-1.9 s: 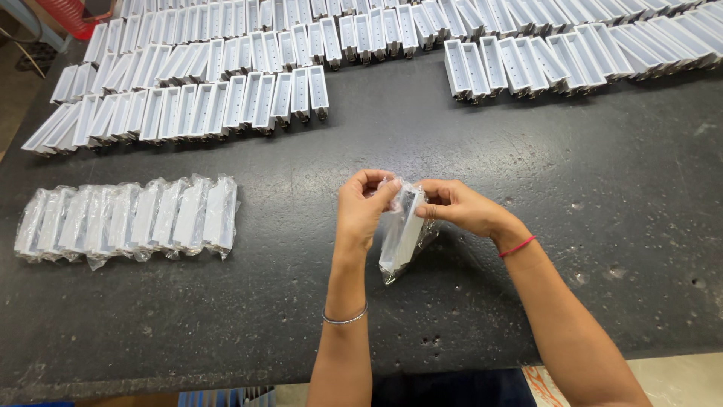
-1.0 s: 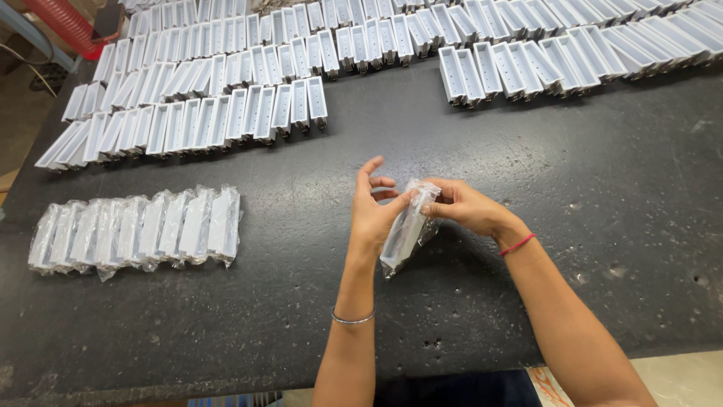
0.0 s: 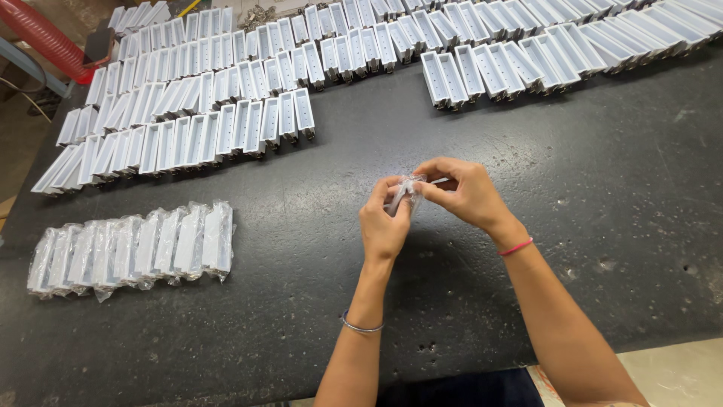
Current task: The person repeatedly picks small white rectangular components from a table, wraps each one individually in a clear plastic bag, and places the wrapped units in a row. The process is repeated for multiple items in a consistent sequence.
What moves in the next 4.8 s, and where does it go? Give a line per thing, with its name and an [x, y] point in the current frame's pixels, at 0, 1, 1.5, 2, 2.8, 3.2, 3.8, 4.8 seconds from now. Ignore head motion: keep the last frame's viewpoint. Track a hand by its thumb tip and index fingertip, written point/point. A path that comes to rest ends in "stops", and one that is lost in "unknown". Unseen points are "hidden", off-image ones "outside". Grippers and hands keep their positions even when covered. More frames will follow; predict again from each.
white rectangular component in clear plastic bag: [403, 199] [411, 200] [406, 200] [407, 199] [409, 199] [350, 206] [258, 216] [253, 236]
left hand: [408, 194]/[403, 181] [410, 199]/[412, 177] [414, 195]/[407, 183] [410, 199]/[404, 180] [416, 204]/[394, 166] [359, 206]/[340, 190] [270, 220]/[252, 196] [337, 246]/[318, 216]
right hand: [418, 188]/[418, 175] [420, 182]/[424, 176] [423, 189]/[419, 180] [414, 190]/[414, 180] [419, 195]/[414, 177] [451, 176]/[447, 153] [432, 184]/[423, 172] [437, 176]/[430, 164]

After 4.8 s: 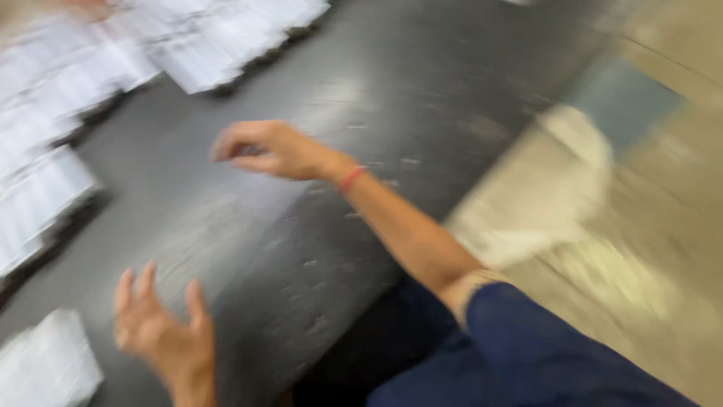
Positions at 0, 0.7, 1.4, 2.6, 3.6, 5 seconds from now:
clear plastic bag: hidden hidden [555, 161] [238, 161] [283, 164] hidden
left hand: [197, 286]/[150, 274] [260, 229]/[244, 213] [260, 228]/[251, 217] [189, 177]/[202, 174] [213, 179]/[226, 184] [232, 206]/[234, 207]
right hand: [237, 166]/[222, 158] [527, 190]/[535, 179] [575, 169]/[579, 163] [250, 113]/[253, 124] [304, 188]/[289, 115] [482, 205]/[481, 203]

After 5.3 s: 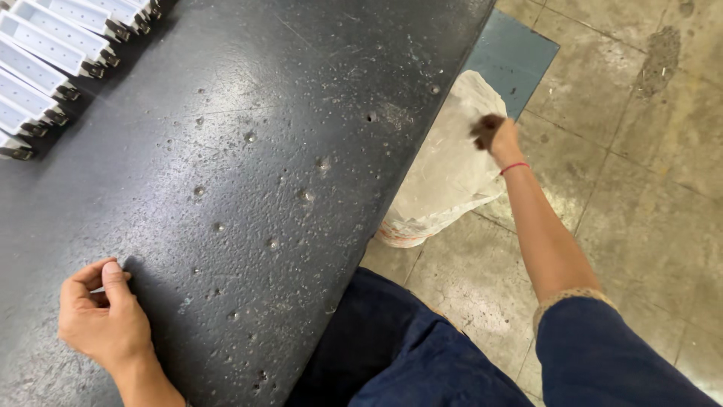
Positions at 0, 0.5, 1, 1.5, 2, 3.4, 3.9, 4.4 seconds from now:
clear plastic bag: hidden hidden hidden hidden hidden hidden [379, 114] [80, 244]
left hand: [110, 269]/[113, 270] [107, 270]/[108, 272] [103, 275]/[104, 276] [103, 275]/[104, 277] [98, 283]/[99, 282] [117, 261]/[120, 264] [145, 235]/[135, 222] [23, 264]/[36, 267]
right hand: [470, 132]/[471, 128] [446, 151]/[457, 131] [491, 117]/[487, 119] [481, 129]/[477, 122] [466, 171]/[468, 166] [450, 135]/[445, 135] [407, 120]/[389, 71] [96, 215]/[70, 178]

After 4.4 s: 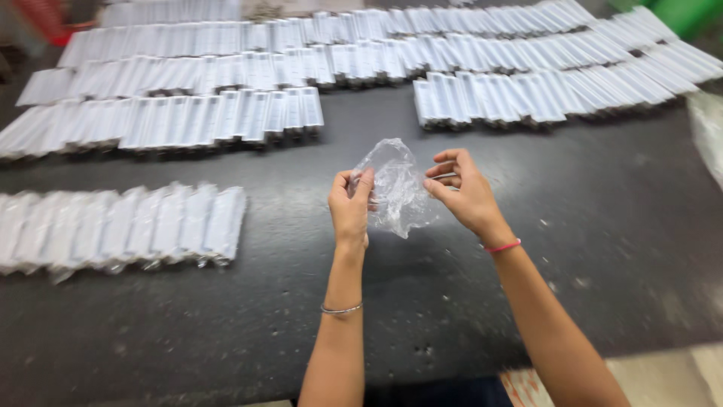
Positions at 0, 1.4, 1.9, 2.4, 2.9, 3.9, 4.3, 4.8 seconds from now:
clear plastic bag: [395, 188] [376, 193] [374, 195] [390, 196] [380, 216] [380, 204] [366, 199] [351, 192]
left hand: [369, 171]/[364, 176] [335, 181]/[337, 203] [345, 183]/[341, 196] [369, 192]/[357, 206] [355, 187]/[351, 188] [342, 187]/[339, 204] [321, 189]/[320, 197] [392, 209]/[376, 180]
right hand: [424, 185]/[434, 160] [431, 168]/[427, 175] [421, 194]/[411, 188] [410, 193]/[407, 171] [406, 222]/[394, 180] [412, 200]/[399, 183] [394, 212]/[392, 173] [383, 220]/[386, 172]

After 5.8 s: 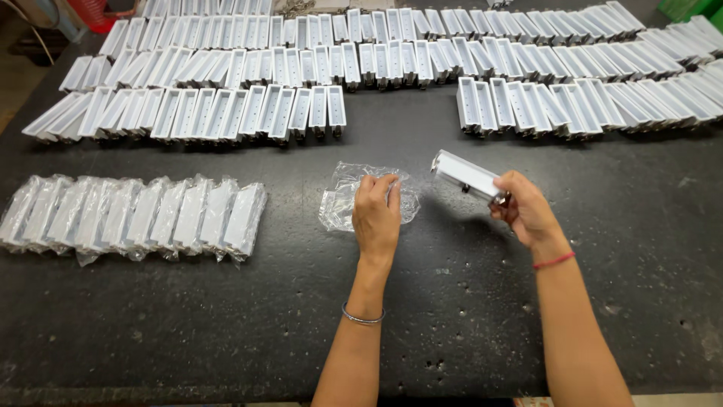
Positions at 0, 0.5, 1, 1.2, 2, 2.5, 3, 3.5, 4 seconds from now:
clear plastic bag: [361, 198] [383, 209] [378, 208] [383, 196] [390, 208] [397, 270] [408, 257] [410, 222] [414, 249]
white rectangular component: [469, 177] [410, 196] [390, 212] [407, 192] [396, 202] [399, 276] [408, 261] [417, 236] [437, 259]
left hand: [399, 184]/[394, 178] [430, 205]/[429, 195] [423, 202]/[421, 192] [422, 217]/[407, 199] [437, 220]/[423, 205] [411, 250]/[398, 231] [409, 222]/[404, 220] [400, 187]/[382, 189] [407, 213]/[406, 181]
right hand: [499, 178]/[501, 186] [439, 204]/[437, 211] [428, 220]/[423, 220] [431, 211]/[427, 211] [422, 238]/[410, 213] [437, 260]/[416, 260] [435, 207]/[436, 193] [426, 220]/[417, 207] [433, 228]/[416, 221]

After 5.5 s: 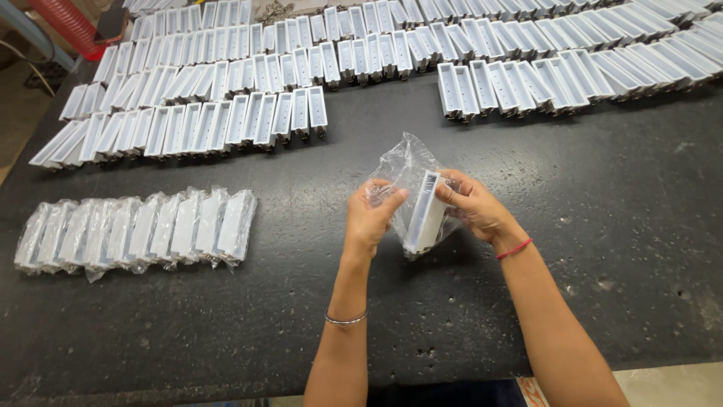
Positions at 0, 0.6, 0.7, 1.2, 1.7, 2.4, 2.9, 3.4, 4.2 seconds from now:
clear plastic bag: [413, 198] [421, 208] [421, 209] [411, 217] [411, 210] [414, 197] [424, 200] stops
white rectangular component: [424, 214] [420, 220] [419, 220] [409, 229] [406, 223] [410, 208] [416, 206] stops
left hand: [406, 193]/[397, 189] [414, 202]/[414, 182] [413, 200]/[420, 184] [421, 203]/[409, 180] [415, 204]/[397, 185] [418, 201]/[402, 185] [415, 210]/[419, 185] [409, 212]/[424, 184] [428, 208]/[423, 186]
right hand: [440, 187]/[430, 178] [434, 193]/[423, 181] [433, 194]/[424, 181] [425, 208]/[416, 197] [417, 201]/[430, 164] [433, 192]/[423, 178] [431, 185]/[424, 184] [430, 184]/[428, 189] [435, 195]/[425, 187]

